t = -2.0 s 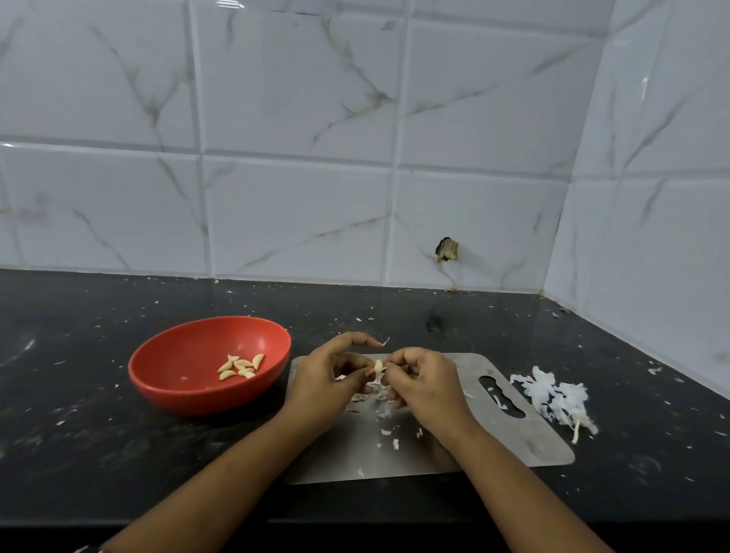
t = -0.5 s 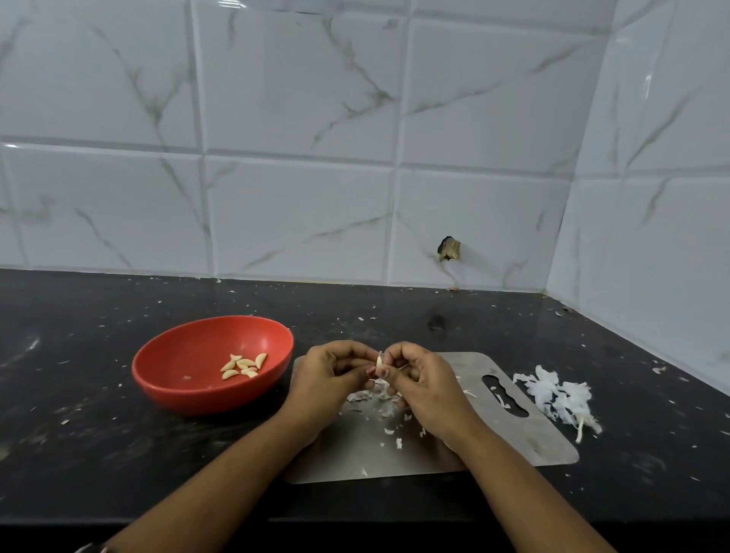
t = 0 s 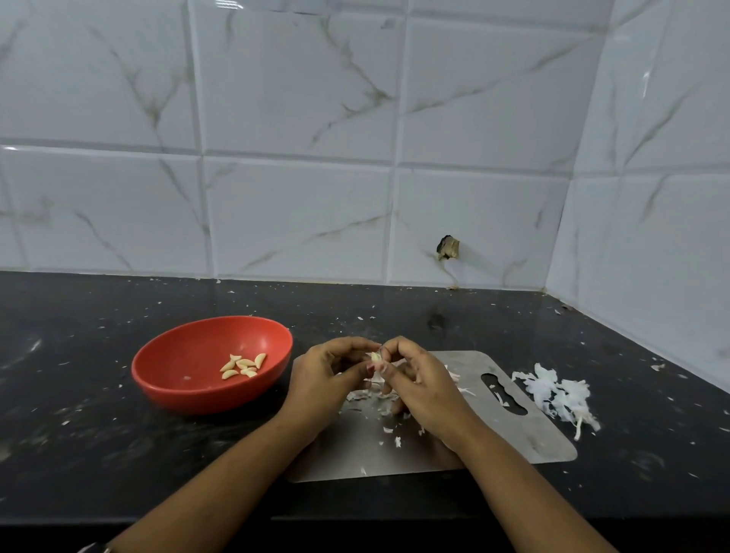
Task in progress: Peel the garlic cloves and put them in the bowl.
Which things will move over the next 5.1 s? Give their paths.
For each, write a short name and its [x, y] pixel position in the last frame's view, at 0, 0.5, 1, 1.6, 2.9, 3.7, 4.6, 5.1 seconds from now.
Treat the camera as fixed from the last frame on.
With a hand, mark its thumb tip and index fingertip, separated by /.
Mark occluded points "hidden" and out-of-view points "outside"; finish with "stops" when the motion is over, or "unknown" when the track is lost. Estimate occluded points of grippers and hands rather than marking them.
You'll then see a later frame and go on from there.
small pale garlic clove: [375, 359] [359, 355] [362, 368] [363, 368] hidden hidden hidden hidden
curved pale garlic clove: hidden hidden hidden hidden [408, 368] [382, 351] [373, 374] [371, 378]
left hand: [373, 365]/[380, 348] [364, 357]/[367, 355] [378, 373]/[380, 366] [365, 373]/[371, 362] [268, 312]/[269, 308] [378, 353]/[375, 352] [371, 373]/[370, 374] [370, 379]/[369, 381]
right hand: [377, 362]/[380, 368] [390, 362]/[382, 364] [383, 364]/[373, 355] [462, 349]/[444, 331] [426, 358]/[407, 360] [386, 363]/[375, 358] [375, 377]/[367, 374] [378, 378]/[367, 381]

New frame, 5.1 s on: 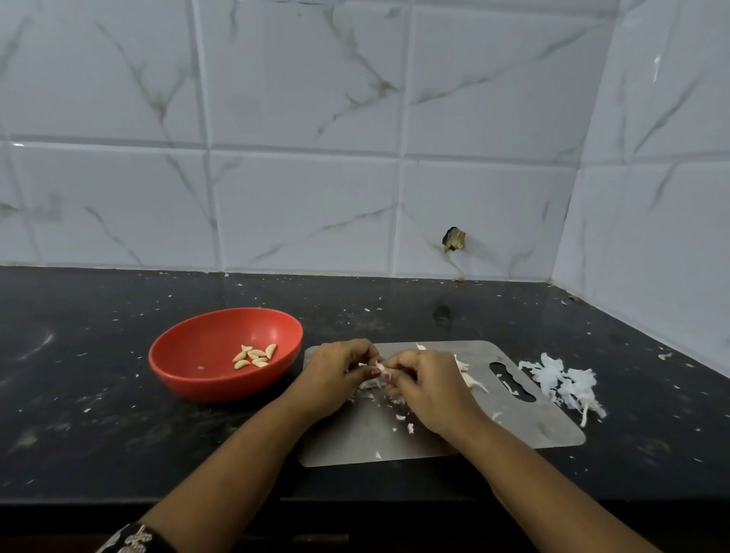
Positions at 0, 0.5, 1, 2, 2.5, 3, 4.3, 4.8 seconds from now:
curved pale garlic clove: [380, 367] [385, 356] [391, 347] stops
left hand: [378, 368]/[378, 370] [384, 356]/[380, 358] [387, 359]/[386, 361] [384, 350]/[386, 347] [380, 352]/[386, 353] [378, 352]/[385, 355] [379, 354]/[382, 342] [382, 355]/[386, 350]
right hand: [387, 367]/[376, 370] [392, 358]/[384, 353] [394, 347]/[387, 347] [392, 348]/[383, 344] [389, 353]/[385, 352] [388, 351]/[375, 341] [386, 355]/[384, 349] [395, 349]/[387, 348]

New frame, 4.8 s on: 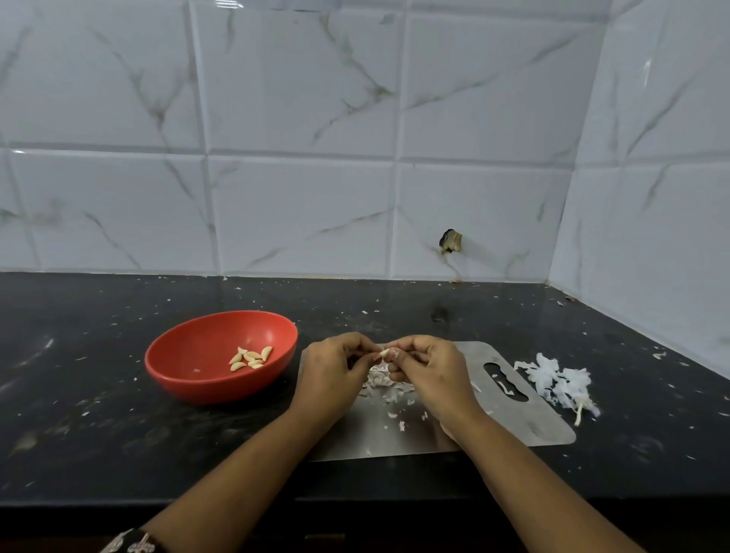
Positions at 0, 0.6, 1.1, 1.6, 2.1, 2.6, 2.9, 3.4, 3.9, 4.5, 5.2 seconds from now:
curved pale garlic clove: [386, 352] [388, 352] [380, 348] [384, 354] [387, 355] [389, 352] [383, 355] [386, 355] [385, 360] [384, 368] [402, 343]
left hand: [378, 356]/[381, 351] [377, 356]/[386, 348] [372, 352]/[377, 346] [379, 353]/[380, 358] [367, 347]/[377, 357] [385, 361]/[392, 352] [390, 360]/[388, 348] [378, 356]/[384, 347] [379, 361]/[381, 356] [382, 364]/[382, 357] [381, 368]/[382, 367]
right hand: [391, 350]/[382, 349] [397, 346]/[384, 348] [382, 351]/[373, 343] [385, 353]/[378, 351] [386, 356]/[384, 348] [387, 351]/[386, 344] [380, 353]/[382, 351] [383, 364]/[380, 352] [384, 365]/[383, 355] [386, 370]/[383, 362] [403, 342]/[397, 337]

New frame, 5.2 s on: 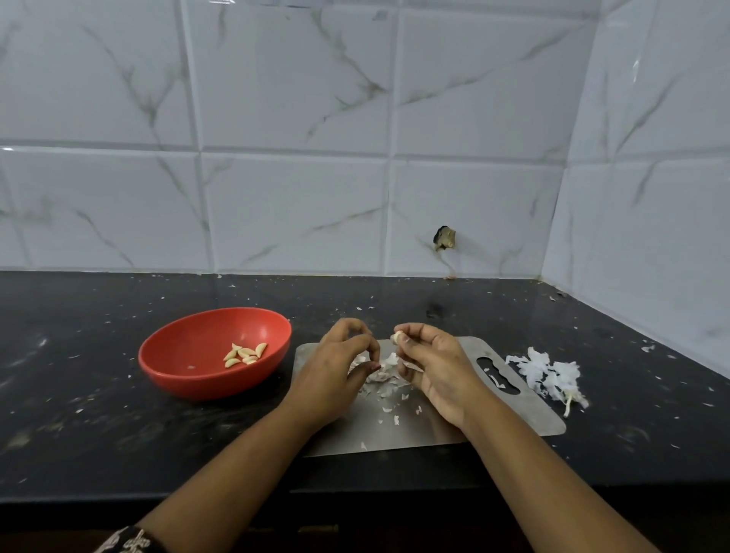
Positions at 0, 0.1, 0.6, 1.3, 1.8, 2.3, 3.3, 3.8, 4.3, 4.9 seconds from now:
curved pale garlic clove: [395, 337] [393, 340] [381, 346] [371, 347] [309, 305] [275, 323] [212, 355] stops
slender pale garlic clove: hidden hidden hidden hidden hidden hidden [418, 380] [408, 355] [385, 359] [386, 357]
left hand: [375, 363]/[375, 362] [372, 367]/[373, 363] [378, 354]/[368, 353] [373, 349]/[374, 346] [312, 303]/[314, 303] [227, 350]/[232, 343] [395, 378]/[400, 377] [382, 357]/[390, 355] [380, 355]/[380, 354] [380, 357]/[378, 356]
right hand: [396, 338]/[390, 332] [392, 341]/[388, 335] [383, 352]/[380, 342] [411, 354]/[390, 360] [400, 352]/[381, 366] [401, 363]/[379, 368] [424, 367]/[412, 360] [409, 350]/[401, 352] [379, 365]/[378, 357] [381, 365]/[380, 357]

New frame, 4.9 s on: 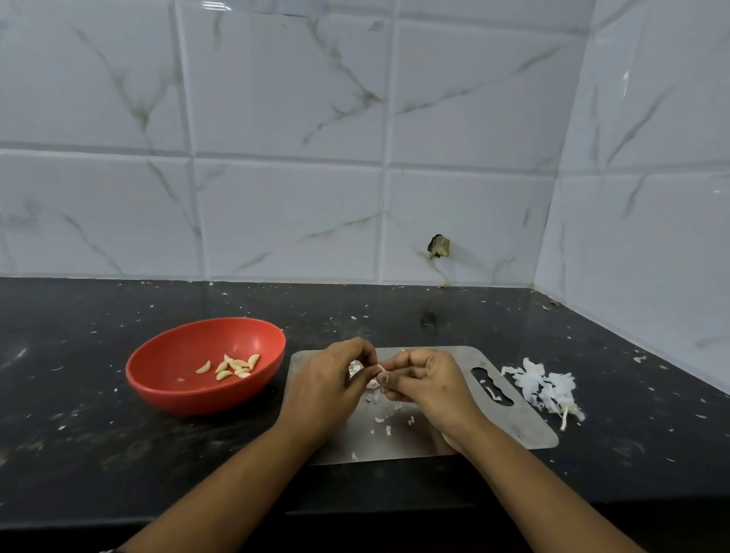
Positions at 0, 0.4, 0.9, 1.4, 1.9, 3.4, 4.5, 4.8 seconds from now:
slender pale garlic clove: [382, 369] [380, 371] [380, 375] [393, 351] [378, 366] stops
right hand: [377, 378]/[377, 370] [372, 382]/[377, 374] [370, 388]/[377, 378] [391, 358]/[391, 351] [378, 369]/[377, 366] [373, 372]/[376, 368] [384, 359]/[375, 373] [382, 367]/[373, 373]

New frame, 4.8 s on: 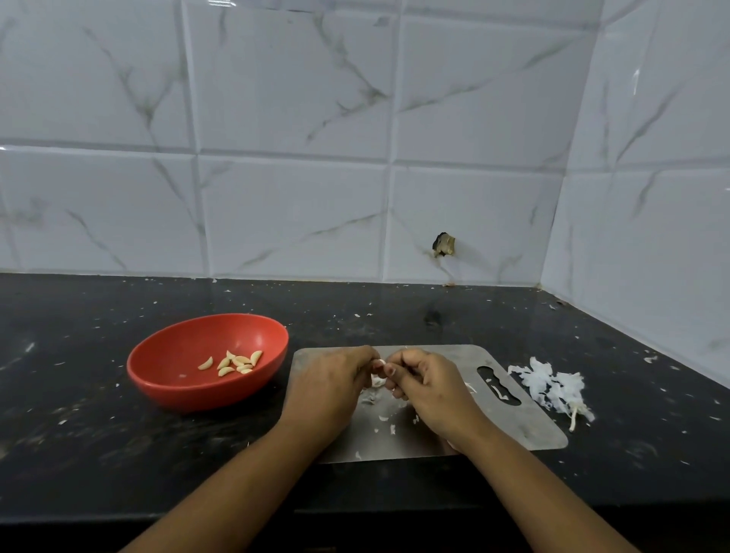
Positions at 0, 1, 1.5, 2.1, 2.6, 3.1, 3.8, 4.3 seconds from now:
left hand: [375, 362]/[380, 369] [368, 354]/[374, 377] [377, 368]/[383, 369] [378, 364]/[381, 372] [376, 360]/[373, 360] [371, 360]/[374, 365] [374, 355]/[379, 353] [376, 362]/[386, 355]
right hand: [386, 365]/[377, 370] [391, 367]/[386, 374] [383, 368]/[381, 350] [386, 359]/[380, 350] [385, 359]/[379, 357] [383, 361]/[375, 355] [382, 364]/[373, 353] [377, 377]/[384, 365]

